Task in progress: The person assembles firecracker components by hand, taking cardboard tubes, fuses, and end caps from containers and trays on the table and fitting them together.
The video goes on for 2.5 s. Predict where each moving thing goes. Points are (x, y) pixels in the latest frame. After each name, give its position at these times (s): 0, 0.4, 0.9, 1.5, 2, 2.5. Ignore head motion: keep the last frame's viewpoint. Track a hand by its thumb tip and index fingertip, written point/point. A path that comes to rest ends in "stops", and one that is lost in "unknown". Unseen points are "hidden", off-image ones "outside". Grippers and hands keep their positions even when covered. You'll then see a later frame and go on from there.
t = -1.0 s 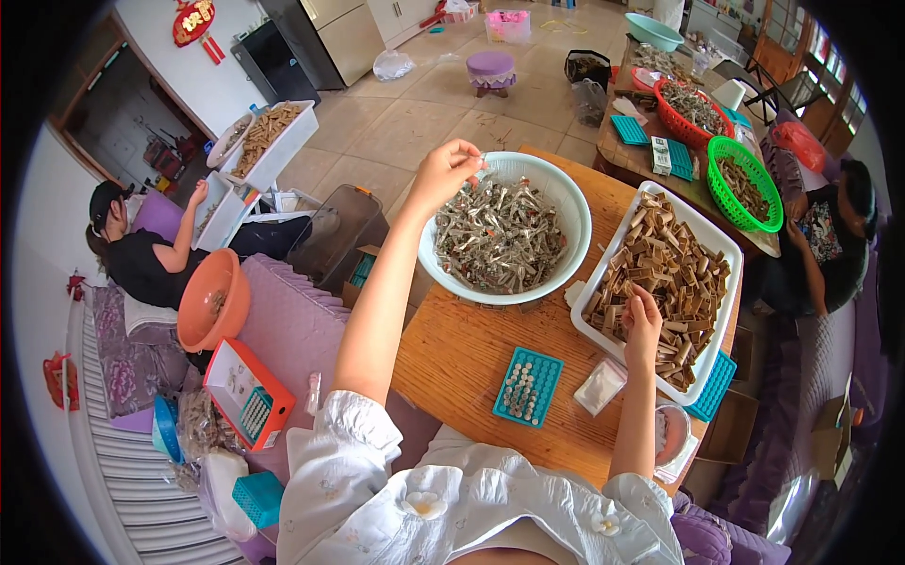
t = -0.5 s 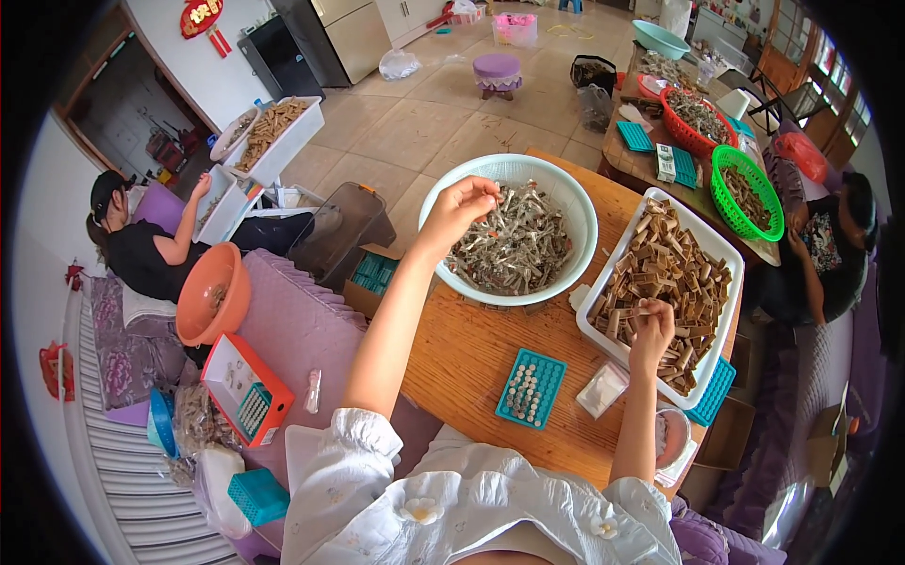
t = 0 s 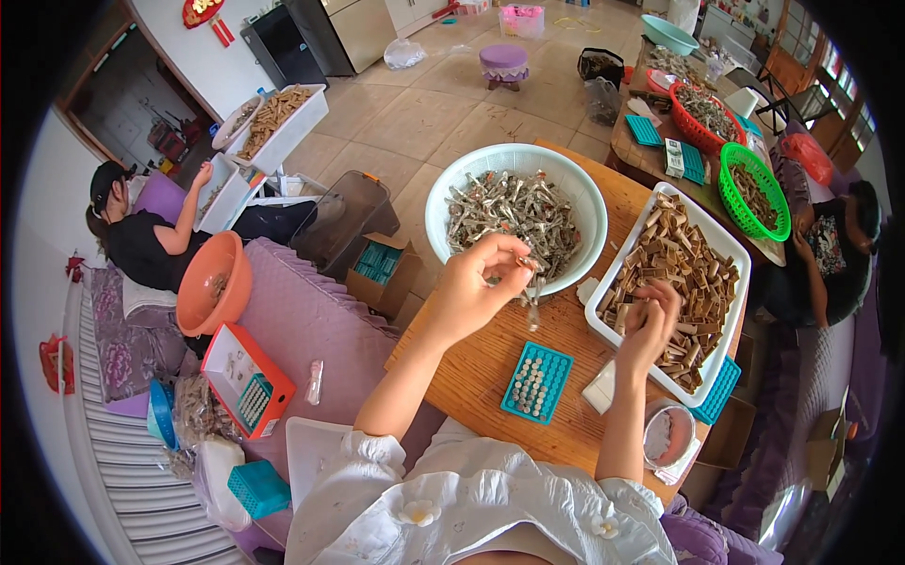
foil-wrapped firecracker fuse: (527, 266) (542, 295) (547, 304) (523, 307) (483, 327) (515, 346)
brown cardboard tube: (641, 298) (545, 309) (551, 318) (575, 329) (506, 323) (525, 345)
left hand: (526, 273)/(526, 256) (535, 298)/(540, 282) (539, 311)/(546, 289) (517, 313)/(522, 290) (481, 335)/(476, 322) (505, 356)/(512, 343)
right hand: (652, 300)/(650, 286) (542, 312)/(535, 312) (544, 323)/(541, 324) (574, 328)/(568, 331) (498, 321)/(500, 322) (520, 357)/(524, 331)

